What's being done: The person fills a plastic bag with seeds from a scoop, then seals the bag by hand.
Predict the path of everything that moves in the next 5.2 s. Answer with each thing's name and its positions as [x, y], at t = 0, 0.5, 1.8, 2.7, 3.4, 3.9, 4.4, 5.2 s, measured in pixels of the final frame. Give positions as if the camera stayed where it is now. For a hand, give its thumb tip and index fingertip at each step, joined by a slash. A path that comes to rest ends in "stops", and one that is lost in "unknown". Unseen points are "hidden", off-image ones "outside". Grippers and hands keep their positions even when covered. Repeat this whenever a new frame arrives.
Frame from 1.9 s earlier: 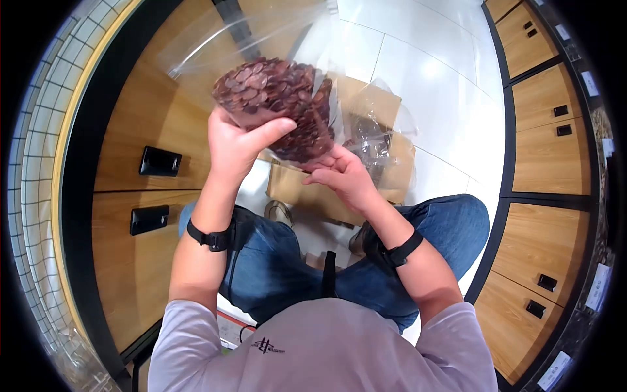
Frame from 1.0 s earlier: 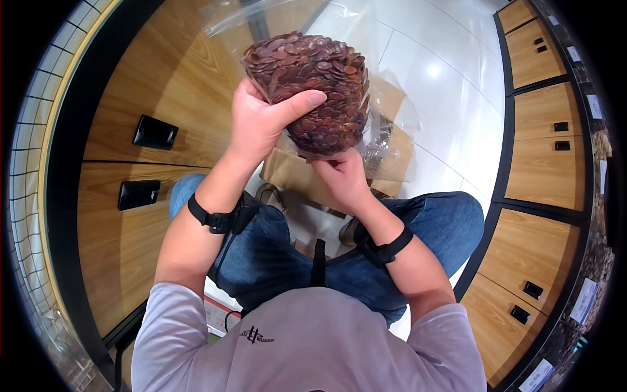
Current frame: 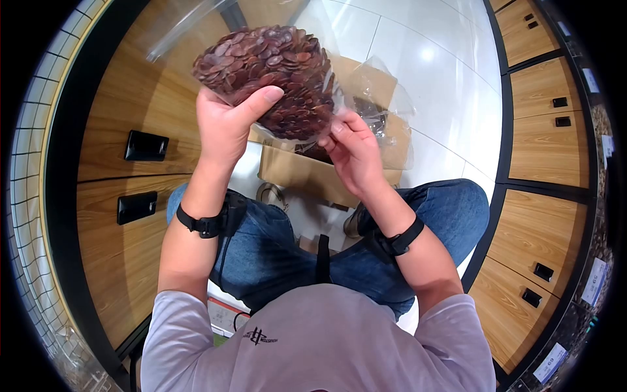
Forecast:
clear zip bag of red seeds: [266, 71] [258, 70] [269, 78] [291, 90] [308, 93] [306, 75] [360, 127] [450, 223]
left hand: [277, 82]/[266, 53] [259, 82]/[245, 50] [284, 96]/[272, 63] [301, 116]/[289, 72] [317, 120]/[305, 77] [314, 97]/[305, 56] [371, 186]/[344, 85] [422, 273]/[454, 207]
right hand: [336, 124]/[332, 113] [344, 124]/[332, 102] [324, 139]/[302, 119] [318, 136]/[312, 119] [295, 161]/[290, 146] [311, 159]/[307, 167] [414, 214]/[409, 203] [460, 245]/[463, 241]

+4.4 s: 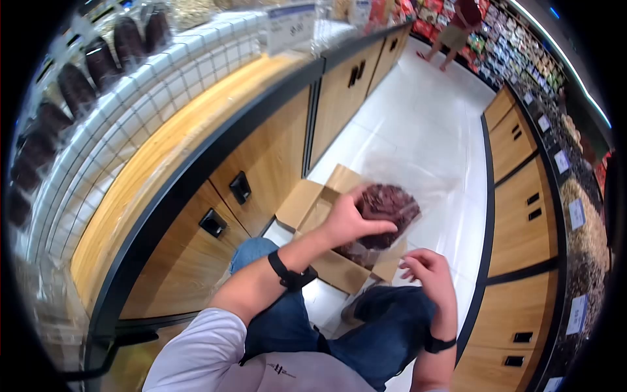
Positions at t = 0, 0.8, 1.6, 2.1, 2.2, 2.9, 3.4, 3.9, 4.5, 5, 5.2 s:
clear zip bag of red seeds: [390, 206] [428, 270] [433, 265] [430, 265] [432, 265] [432, 260] [431, 254] [426, 255] [423, 261] stops
left hand: [393, 225]/[385, 190] [413, 296]/[429, 257] [412, 257]/[413, 254] [413, 255]/[412, 253] [415, 256]/[414, 253] [412, 249]/[412, 247] [412, 246]/[411, 243] [406, 247]/[404, 244] [406, 251]/[403, 247] stops
right hand: [407, 257]/[405, 255] [437, 289]/[439, 288] [449, 279]/[449, 278] [446, 280]/[445, 281] [448, 281]/[447, 281] [449, 276]/[449, 277] [447, 272]/[447, 273] [441, 275]/[441, 275] stops

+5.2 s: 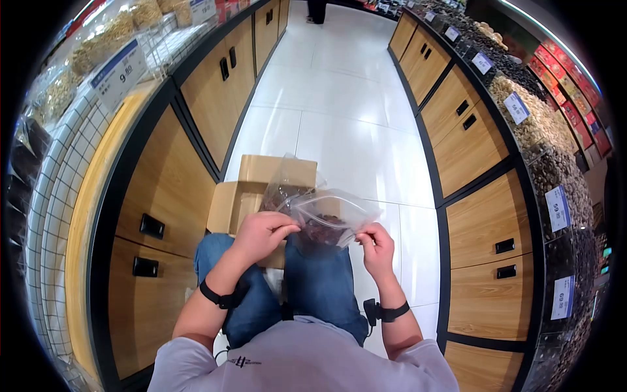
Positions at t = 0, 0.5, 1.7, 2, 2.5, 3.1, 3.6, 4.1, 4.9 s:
left hand: [297, 228]/[295, 224] [294, 232]/[294, 229] [297, 227]/[297, 224] [294, 227]/[294, 222] [301, 240]/[298, 198] [314, 248]/[320, 212] [313, 236]/[315, 220] [315, 231]/[318, 222] [312, 232]/[316, 225]
right hand: [361, 230]/[359, 233] [358, 237]/[354, 237] [360, 230]/[358, 231] [359, 227]/[356, 227] [352, 225]/[352, 226] [323, 246]/[324, 209] [320, 238]/[320, 217] [330, 227]/[326, 224] [337, 235]/[334, 235]

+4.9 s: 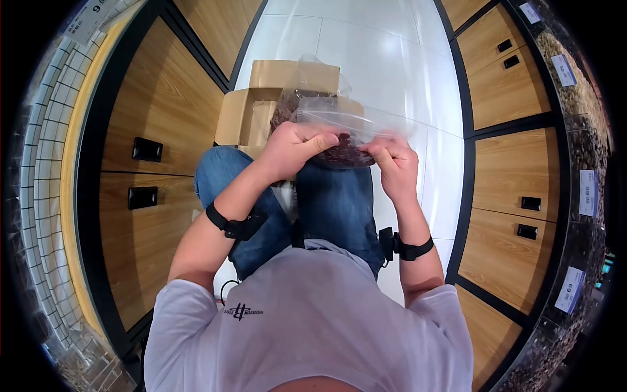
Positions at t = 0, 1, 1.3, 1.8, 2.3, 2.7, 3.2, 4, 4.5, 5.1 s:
clear zip bag of red seeds: [345, 140] [344, 135] [344, 135] [345, 139] [346, 131] [345, 129] [345, 135] [345, 156] [342, 172] [335, 180]
left hand: [335, 139]/[340, 132] [298, 133]/[299, 128] [297, 125]/[298, 124] [314, 141]/[319, 126] [311, 120]/[319, 112] [309, 124]/[314, 120] [305, 122]/[309, 119] [313, 144]/[308, 147] [314, 161]/[303, 172] [308, 199]/[298, 205]
right hand: [366, 146]/[363, 145] [383, 143]/[384, 138] [389, 139]/[389, 137] [386, 144]/[387, 142] [395, 133]/[394, 132] [389, 136]/[388, 133] [390, 138]/[389, 139] [388, 160]/[383, 162] [381, 177]/[376, 184] [366, 209]/[365, 215]

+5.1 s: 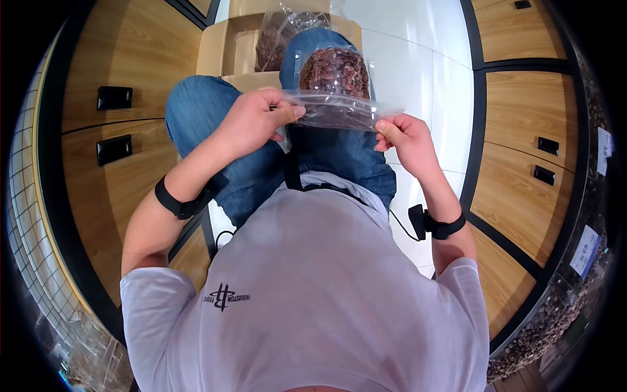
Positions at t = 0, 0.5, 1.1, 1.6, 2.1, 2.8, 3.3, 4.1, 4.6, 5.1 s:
clear zip bag of red seeds: [334, 83] [334, 92] [341, 97] [344, 93] [345, 92] [351, 92] [349, 91] [350, 89] [351, 77] [351, 61]
left hand: [300, 107]/[289, 117] [300, 118]/[290, 127] [300, 116]/[297, 126] [306, 113]/[300, 124] [305, 112]/[299, 115] [310, 108]/[322, 102] [321, 117]/[330, 103] [318, 109]/[311, 96] [321, 96]/[304, 85] [325, 80]/[342, 33]
right hand: [376, 119]/[374, 127] [371, 123]/[369, 126] [378, 114]/[379, 125] [380, 115]/[387, 122] [378, 118]/[376, 112] [375, 122]/[367, 113] [362, 122]/[365, 111] [366, 116]/[387, 110] [364, 106]/[384, 100] [369, 93]/[362, 74]

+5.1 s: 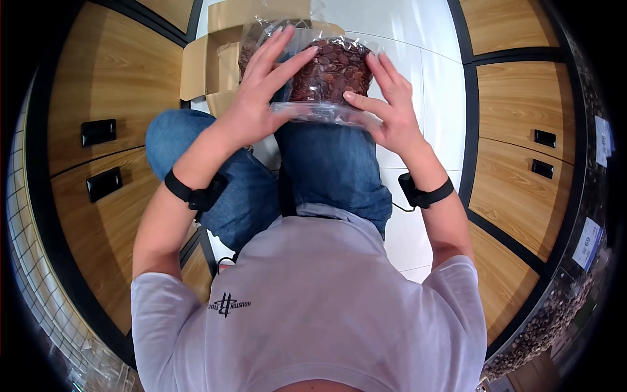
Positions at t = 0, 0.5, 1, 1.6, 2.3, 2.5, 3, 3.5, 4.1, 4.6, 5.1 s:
clear zip bag of red seeds: [331, 76] [336, 73] [339, 74] [342, 75] [350, 82] [354, 81] [358, 121] [332, 147] [308, 172] [294, 180] [320, 124]
left hand: [305, 100]/[317, 49] [311, 98]/[345, 74] [297, 93]/[336, 99] [305, 105]/[338, 99] [304, 119]/[339, 111] [312, 118]/[343, 113] [334, 74]/[352, 65] [312, 121]/[320, 117] [283, 170]/[285, 154] [271, 184]/[269, 172] [287, 89]/[291, 78]
right hand: [354, 108]/[344, 90] [362, 106]/[349, 89] [368, 102]/[346, 101] [370, 111]/[351, 106] [367, 123]/[351, 113] [373, 126]/[358, 114] [407, 82]/[390, 73] [367, 119]/[352, 118] [333, 162]/[320, 156] [318, 171]/[309, 170] [359, 77]/[348, 76]

